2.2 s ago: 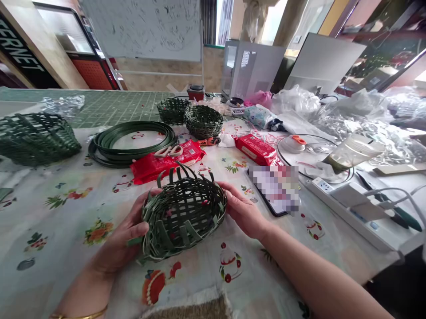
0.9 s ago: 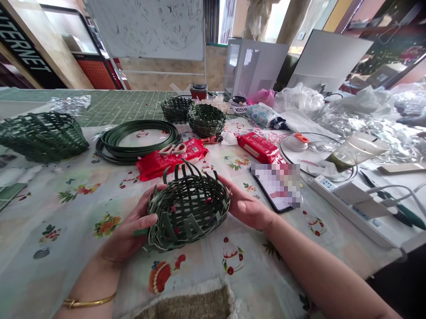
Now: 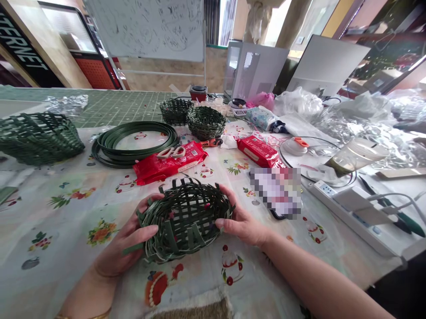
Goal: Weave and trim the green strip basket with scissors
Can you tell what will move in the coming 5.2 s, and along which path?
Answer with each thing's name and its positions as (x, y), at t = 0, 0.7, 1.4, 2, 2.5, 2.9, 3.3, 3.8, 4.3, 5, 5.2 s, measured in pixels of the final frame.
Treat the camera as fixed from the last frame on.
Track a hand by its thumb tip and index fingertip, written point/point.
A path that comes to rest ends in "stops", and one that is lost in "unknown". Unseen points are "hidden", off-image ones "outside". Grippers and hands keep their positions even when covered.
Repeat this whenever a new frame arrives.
unfinished green woven strip basket: (187, 219) (188, 220) (180, 232) (183, 235) (187, 236) (188, 230) (189, 229) (187, 228) (165, 282) (176, 293) (207, 254)
left hand: (158, 222)/(162, 197) (158, 230)/(164, 198) (92, 195)/(137, 201) (143, 250)/(152, 189) (153, 262)/(162, 191) (165, 219)/(165, 194) (163, 222)/(163, 194) (164, 224)/(165, 191) (150, 235)/(167, 210) (158, 227)/(179, 214) (110, 196)/(155, 199)
right hand: (218, 224)/(215, 185) (218, 223)/(216, 185) (231, 205)/(221, 202) (217, 232)/(203, 196) (223, 209)/(207, 197) (218, 211)/(208, 195) (221, 213)/(211, 188) (218, 211)/(210, 193) (228, 205)/(215, 198) (210, 239)/(196, 222) (220, 210)/(213, 199)

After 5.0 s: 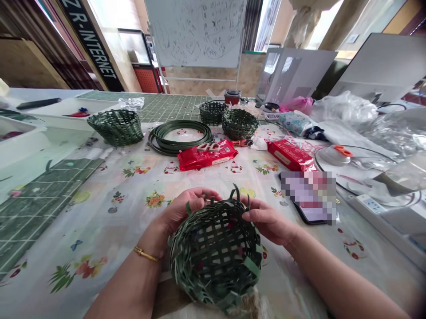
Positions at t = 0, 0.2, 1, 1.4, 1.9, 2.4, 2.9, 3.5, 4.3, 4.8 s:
unfinished green woven strip basket: (216, 250) (238, 231) (223, 197) (223, 197) (213, 211) (220, 215) (218, 207) (218, 204) (219, 213) (221, 215)
left hand: (206, 197)/(217, 194) (172, 169)/(200, 178) (195, 179)/(201, 171) (197, 180)/(201, 172) (170, 169)/(195, 176) (194, 226)/(206, 179) (202, 193)/(206, 174) (200, 194)/(202, 176) (205, 192)/(208, 177) (201, 194)/(204, 183)
right hand: (245, 217)/(232, 202) (253, 197)/(246, 188) (249, 193)/(245, 179) (247, 195)/(245, 181) (253, 198)/(247, 197) (249, 200)/(236, 184) (243, 201)/(236, 181) (245, 199)/(237, 184) (254, 208)/(241, 187) (253, 216)/(240, 191)

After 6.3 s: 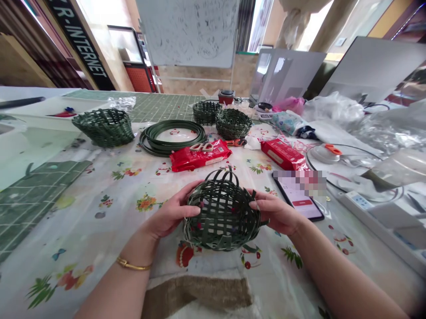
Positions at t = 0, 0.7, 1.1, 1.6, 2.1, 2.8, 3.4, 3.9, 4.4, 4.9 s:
unfinished green woven strip basket: (222, 214) (220, 208) (222, 194) (216, 202) (217, 204) (219, 208) (209, 218) (213, 217) (213, 216) (220, 208)
left hand: (200, 208)/(205, 182) (197, 194)/(201, 179) (169, 180)/(183, 183) (192, 211)/(192, 171) (193, 185)/(195, 172) (199, 194)/(198, 174) (194, 194)/(195, 172) (197, 195)/(197, 174) stops
right hand: (250, 204)/(238, 192) (250, 201)/(241, 189) (247, 200)/(242, 187) (246, 194)/(238, 189) (243, 203)/(233, 187) (244, 206)/(233, 186) (252, 204)/(233, 189) (246, 215)/(229, 189) (245, 211)/(234, 187) (248, 195)/(239, 186)

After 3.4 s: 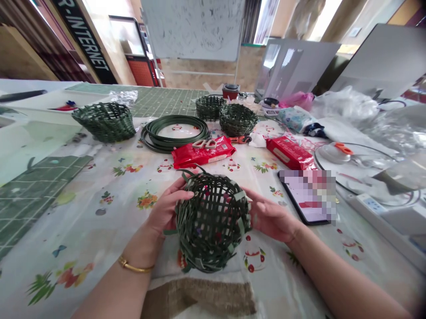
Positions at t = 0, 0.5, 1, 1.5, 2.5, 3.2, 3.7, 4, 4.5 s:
unfinished green woven strip basket: (212, 220) (216, 219) (216, 217) (223, 209) (220, 188) (254, 208) (230, 199) (221, 189) (244, 179)
left hand: (196, 194)/(198, 171) (200, 195)/(200, 172) (199, 197)/(201, 174) (201, 196)/(201, 175) (207, 203)/(191, 167) (238, 250)/(211, 181) (230, 235)/(193, 185) (218, 232)/(214, 216) (197, 189)/(207, 190)
right hand: (259, 207)/(238, 190) (252, 218)/(233, 189) (251, 214)/(238, 187) (253, 196)/(244, 186) (246, 226)/(236, 216) (244, 252)/(227, 221) unknown

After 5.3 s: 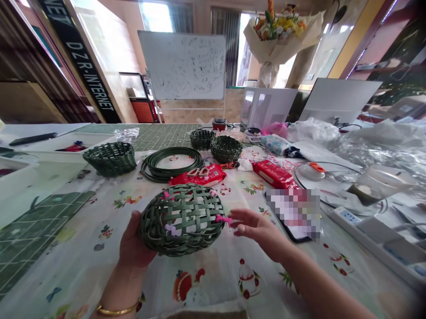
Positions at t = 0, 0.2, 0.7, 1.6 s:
unfinished green woven strip basket: (182, 220) (205, 231) (227, 200) (215, 214)
left hand: (142, 210)/(161, 206) (163, 216)/(180, 215) (177, 228)/(197, 203) (189, 260)/(198, 217)
right hand: (236, 234)/(229, 217) (246, 263)/(234, 198) (245, 214)/(235, 205) (237, 221)/(227, 207)

